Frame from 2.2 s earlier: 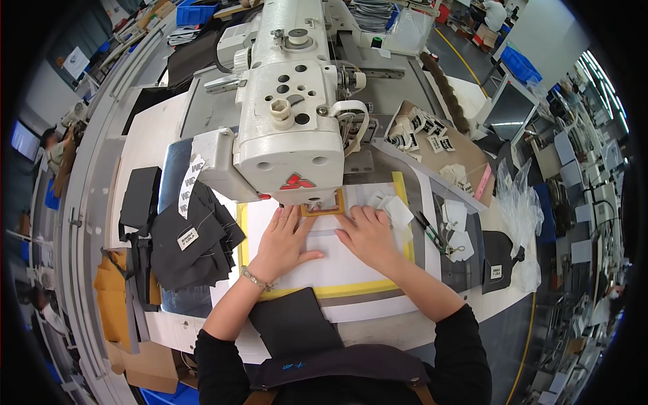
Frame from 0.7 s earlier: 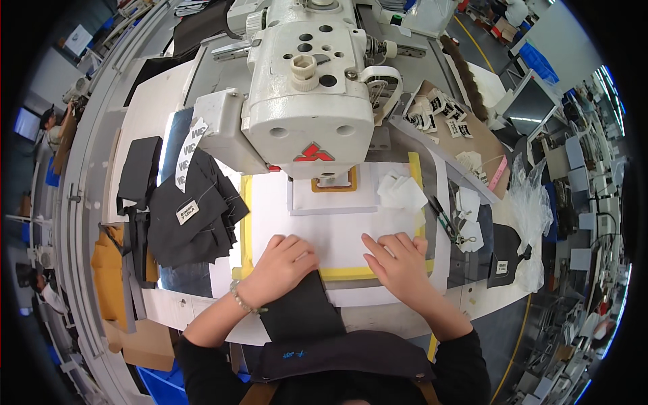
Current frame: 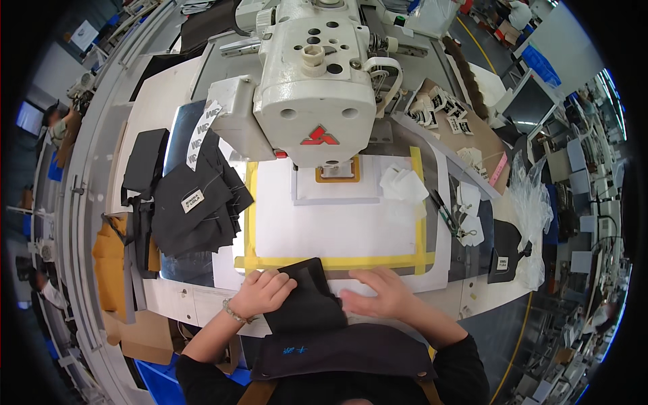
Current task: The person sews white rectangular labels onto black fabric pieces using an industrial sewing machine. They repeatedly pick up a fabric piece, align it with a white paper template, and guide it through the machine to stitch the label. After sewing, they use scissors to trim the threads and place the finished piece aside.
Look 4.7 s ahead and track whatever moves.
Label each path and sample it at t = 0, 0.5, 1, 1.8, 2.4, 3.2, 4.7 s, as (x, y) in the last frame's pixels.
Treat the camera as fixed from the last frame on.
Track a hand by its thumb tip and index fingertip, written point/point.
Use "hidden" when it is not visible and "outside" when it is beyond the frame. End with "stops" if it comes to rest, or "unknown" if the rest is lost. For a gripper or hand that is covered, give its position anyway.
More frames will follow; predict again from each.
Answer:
black fabric piece: (307, 296) (359, 226) (389, 204) (336, 178) stops
left hand: (285, 285)/(291, 280) (353, 278)/(359, 269) (343, 234)/(354, 228) (307, 203)/(312, 190) (302, 211)/(297, 198) stops
right hand: (345, 303)/(336, 294) (383, 245)/(392, 208) (406, 222)/(420, 187) (361, 209)/(360, 190) (360, 212)/(360, 192) (387, 205)/(380, 198) (381, 207)/(372, 194)

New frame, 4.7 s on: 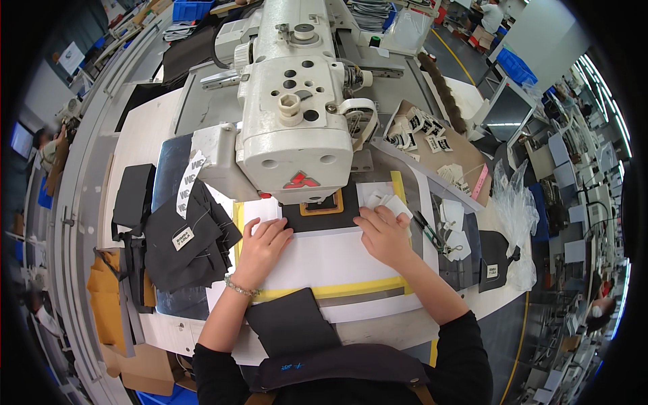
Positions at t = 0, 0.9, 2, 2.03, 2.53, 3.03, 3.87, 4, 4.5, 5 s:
white printed label: hidden hidden (444, 146) (438, 144) (429, 141) (342, 199) (318, 205) (316, 206) (318, 205) (313, 208)
left hand: (288, 240)/(288, 232) (283, 240)/(288, 234) (284, 238)/(287, 232) (284, 238)/(286, 233) (285, 240)/(288, 232) (298, 243)/(298, 233) (310, 226)/(313, 215) (311, 228)/(313, 215) (321, 236)/(320, 213) (309, 237)/(299, 201)
right hand: (367, 232)/(357, 221) (357, 230)/(354, 209) (443, 153)/(444, 148) (439, 151)/(441, 147) (435, 145)/(436, 144) (358, 202)/(356, 196) (334, 218)/(326, 208) (333, 219)/(325, 208) (332, 218)/(326, 207) (324, 235)/(321, 207)

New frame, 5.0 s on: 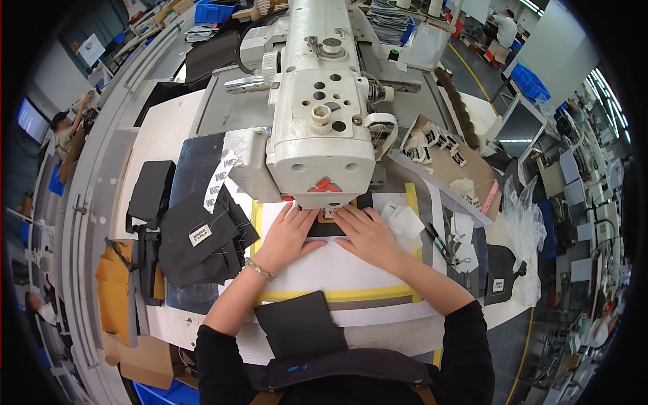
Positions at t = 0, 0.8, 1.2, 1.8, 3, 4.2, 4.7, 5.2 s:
left hand: (323, 242)/(315, 207) (331, 241)/(314, 203) (332, 243)/(315, 203) (330, 236)/(314, 196) (309, 242)/(293, 207) (314, 224)/(326, 213) (310, 225)/(324, 214) (309, 225)/(322, 215)
right hand: (337, 242)/(336, 214) (349, 234)/(336, 215) (350, 231)/(336, 216) (348, 227)/(336, 211) (343, 240)/(329, 220) (340, 239)/(337, 225) (354, 243)/(351, 233) (378, 260)/(381, 254)

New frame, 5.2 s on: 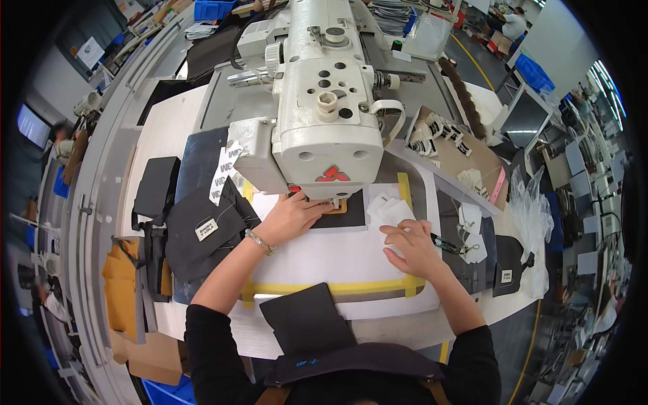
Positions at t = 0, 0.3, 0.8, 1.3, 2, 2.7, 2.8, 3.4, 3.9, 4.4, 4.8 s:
black fabric piece: (333, 210) (334, 202) (340, 205) (340, 205) (343, 208) (332, 248) (331, 248) (309, 271) (304, 276) (282, 247) (189, 234)
white printed label: (333, 205) (335, 204) (339, 203) (342, 203) (344, 202) (331, 263) (331, 262) (322, 277) (322, 278) (250, 260) (192, 242)
green-handled thread scissors: (446, 245) (446, 245) (446, 245) (446, 245) (446, 245) (446, 245) (441, 241) (433, 218) (347, 227) (385, 218) (452, 212)
left hand: (316, 217)/(329, 206) (307, 206)/(309, 201) (303, 214)/(305, 202) (303, 230)/(304, 204) (313, 226)/(317, 219) (299, 290)/(309, 281) (295, 287)/(305, 278) (320, 314)/(330, 306) (319, 317)/(333, 309) (263, 235)/(266, 229) (158, 269)/(162, 269)
right hand: (387, 251)/(389, 245) (394, 252)/(397, 246) (395, 252)/(393, 243) (380, 242)/(377, 232) (379, 223)/(377, 221) (407, 258)/(412, 242) (435, 247)/(446, 230) (435, 228)/(438, 215) (358, 229)/(343, 223) (381, 223)/(380, 211) (444, 216)/(451, 201)

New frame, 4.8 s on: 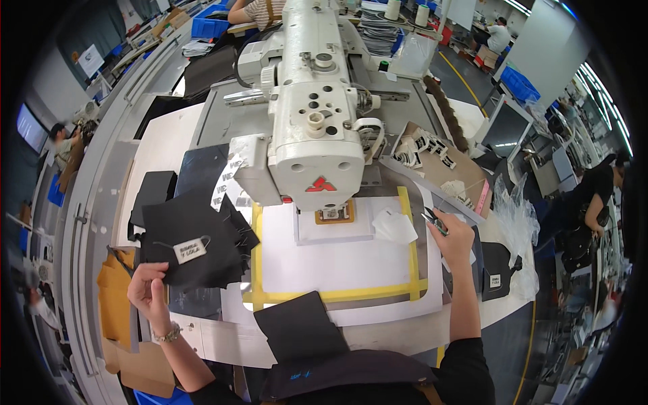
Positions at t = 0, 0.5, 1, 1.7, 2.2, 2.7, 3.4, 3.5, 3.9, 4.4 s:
white printed label: (189, 250) (191, 267) stops
green-handled thread scissors: (436, 222) (439, 238) (448, 242) stops
small white backing paper: hidden hidden (407, 243) (354, 252) (343, 236) (342, 237) (343, 228) (338, 222) (334, 215) (334, 215)
left hand: (156, 275)/(160, 275) (199, 264)/(194, 261) (316, 270)/(316, 266) (345, 257)/(347, 248) (330, 242)/(330, 239) (331, 245)/(331, 230) (332, 258)/(340, 238) (333, 259)/(336, 230) (329, 255)/(321, 223) (347, 250)/(342, 217)
right hand: (429, 226)/(435, 211) (434, 226)/(439, 218) (402, 261)/(404, 255) (352, 260)/(351, 253) (350, 244)/(347, 237) (348, 241)/(351, 242) (354, 242)/(352, 233) (352, 244)/(350, 230) stops

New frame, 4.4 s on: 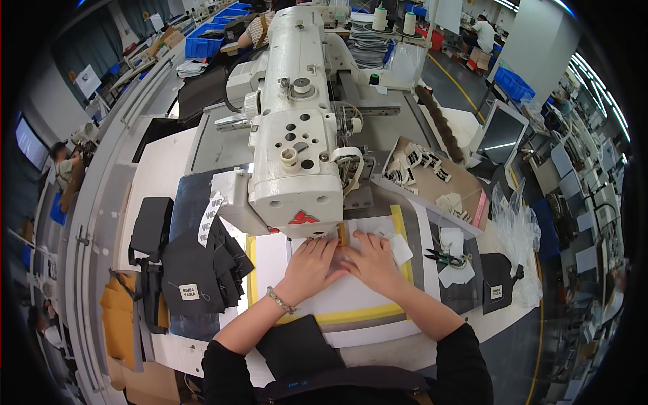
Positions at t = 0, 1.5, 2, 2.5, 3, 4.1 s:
black fabric piece: (299, 349) (299, 349) (299, 349) (299, 349) (300, 356) (306, 323)
left hand: (342, 272)/(335, 239) (336, 256)/(336, 234) (340, 256)/(340, 233) (335, 255)/(338, 236) (299, 325)/(299, 319) (327, 324)/(323, 313)
right hand: (344, 266)/(344, 251) (343, 267)/(344, 251) (345, 267)/(344, 250) (342, 267)/(342, 250) (343, 269)/(342, 245) (350, 330)/(333, 310)

